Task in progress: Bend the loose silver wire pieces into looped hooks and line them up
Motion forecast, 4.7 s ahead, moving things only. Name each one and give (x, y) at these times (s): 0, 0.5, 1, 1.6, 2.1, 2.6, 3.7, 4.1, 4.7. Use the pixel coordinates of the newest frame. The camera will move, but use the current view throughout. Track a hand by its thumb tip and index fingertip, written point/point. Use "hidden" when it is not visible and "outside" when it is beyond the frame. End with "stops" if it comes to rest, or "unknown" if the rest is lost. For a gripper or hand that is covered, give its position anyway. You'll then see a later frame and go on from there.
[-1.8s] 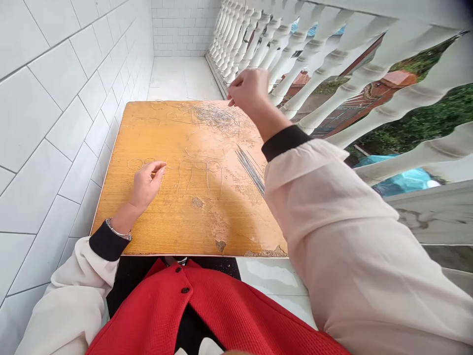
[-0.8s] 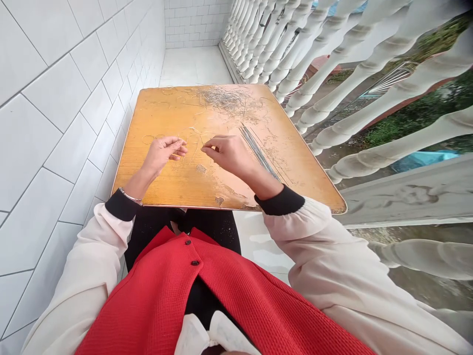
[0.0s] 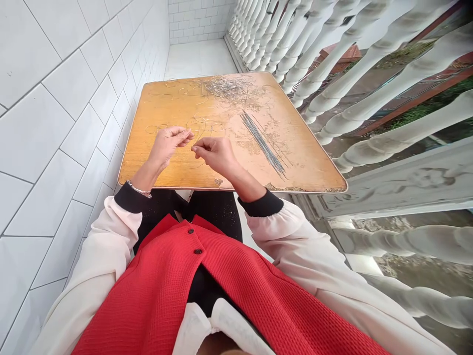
thin silver wire piece: (191, 144) (189, 142) (185, 139) (183, 137) (192, 130) (191, 137) (194, 138) (194, 138) (193, 142)
left hand: (190, 129)/(191, 137) (189, 136)/(190, 144) (181, 137)/(184, 137) (177, 131)/(181, 138) (180, 136)/(185, 138) (182, 136)/(185, 137) (186, 144)/(190, 148) (190, 140)/(192, 142) (186, 142)/(187, 144)
right hand: (192, 148)/(195, 155) (180, 141)/(185, 143) (184, 144)/(186, 142) (183, 157)/(182, 155) (198, 138)/(200, 141) (190, 138)/(193, 146) (196, 137)/(190, 139) (194, 135)/(192, 139) (194, 141)/(194, 145)

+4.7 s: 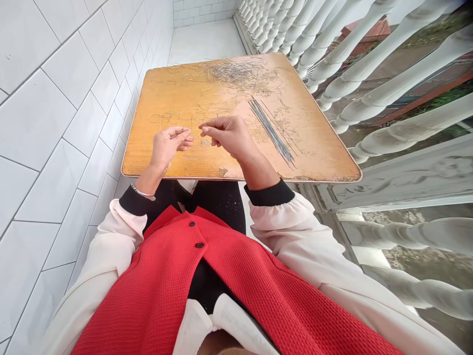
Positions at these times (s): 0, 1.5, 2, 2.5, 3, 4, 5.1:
thin silver wire piece: (197, 131) (196, 135) (198, 131) (197, 136) (195, 135) (201, 141) (200, 143)
left hand: (190, 131)/(191, 133) (191, 132)/(194, 142) (194, 127)/(197, 139) (191, 136)/(191, 141) (187, 139)/(190, 141) (195, 142)/(198, 146) (194, 138)/(195, 142)
right hand: (199, 130)/(198, 134) (199, 135)/(194, 141) (197, 129)/(196, 138) (197, 133)/(194, 138) (198, 134)/(194, 142) (204, 141)/(201, 143) (201, 134)/(203, 143)

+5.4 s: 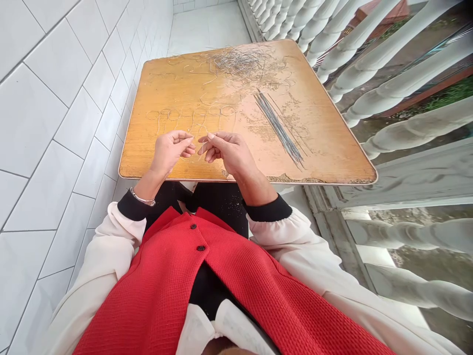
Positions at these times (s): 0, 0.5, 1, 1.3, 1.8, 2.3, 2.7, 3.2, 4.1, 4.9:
thin silver wire piece: (199, 144) (199, 144) (198, 148) (190, 146) (185, 147) (190, 152) (191, 144) (191, 145) (192, 146) (188, 144)
left hand: (191, 139)/(192, 140) (200, 141)/(198, 138) (199, 144)/(197, 146) (193, 134)/(189, 136) (191, 129)/(188, 132) (190, 139)/(187, 139) (190, 131)/(185, 134) (188, 133)/(184, 134) (190, 138)/(188, 139) (186, 129)/(182, 133)
right hand: (201, 131)/(199, 144) (192, 141)/(198, 151) (191, 149)/(196, 156) (191, 158)/(186, 159) (177, 156)/(177, 160) (188, 171)/(192, 179) (188, 158)/(187, 163) (185, 157)/(190, 167) (187, 145)/(190, 157) (184, 160)/(183, 157)

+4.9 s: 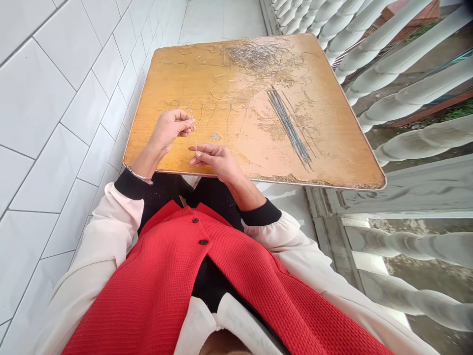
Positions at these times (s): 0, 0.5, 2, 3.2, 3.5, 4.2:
thin silver wire piece: (196, 136) (197, 131) (221, 113) (212, 113) (211, 112) (215, 120)
left hand: (194, 121)/(191, 125) (195, 116)/(191, 122) (215, 104)/(214, 110) (208, 99)/(205, 109) (209, 96)/(204, 109) (205, 113)/(204, 116)
right hand: (190, 152)/(188, 150) (196, 144)/(190, 141) (218, 99)/(223, 108) (206, 112)/(206, 120) (205, 113)/(206, 120) (210, 106)/(213, 118)

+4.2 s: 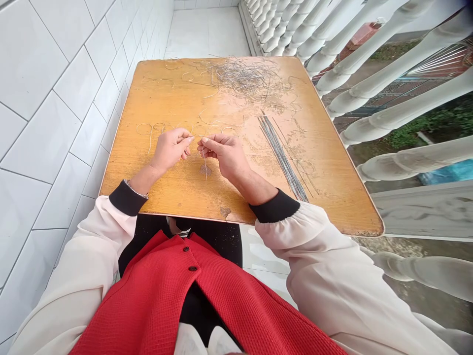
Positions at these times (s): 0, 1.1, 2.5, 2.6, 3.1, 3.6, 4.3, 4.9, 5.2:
thin silver wire piece: (202, 149) (201, 140) (204, 144) (204, 143) (200, 146) (203, 141) (203, 146) (195, 141) (190, 133)
left hand: (192, 139)/(191, 144) (197, 141)/(197, 146) (198, 137)/(195, 141) (198, 145)/(196, 147) (192, 140)/(192, 141) (197, 138)/(198, 146) (197, 138)/(192, 144) (183, 125)/(181, 133) (176, 121)/(175, 129)
right hand: (197, 135)/(201, 147) (204, 143)/(200, 145) (200, 138)/(205, 141) (201, 137)/(207, 141) (200, 146)/(197, 139) (203, 134)/(202, 139) (199, 140)/(202, 145) (196, 130)/(192, 146) (182, 163)/(184, 158)

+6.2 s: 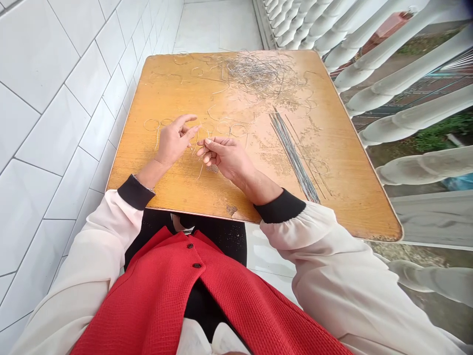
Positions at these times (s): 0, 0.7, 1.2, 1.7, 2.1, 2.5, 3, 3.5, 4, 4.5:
thin silver wire piece: (204, 148) (208, 143) (210, 140) (204, 142) (203, 140) (205, 139) (201, 140) (198, 136) (202, 137) (204, 138)
left hand: (197, 126)/(199, 123) (201, 137)/(197, 143) (199, 137)/(203, 136) (196, 134)/(202, 136) (199, 140)/(198, 145) (199, 142)/(200, 145) (198, 117)/(196, 133) (197, 127)/(193, 136) stops

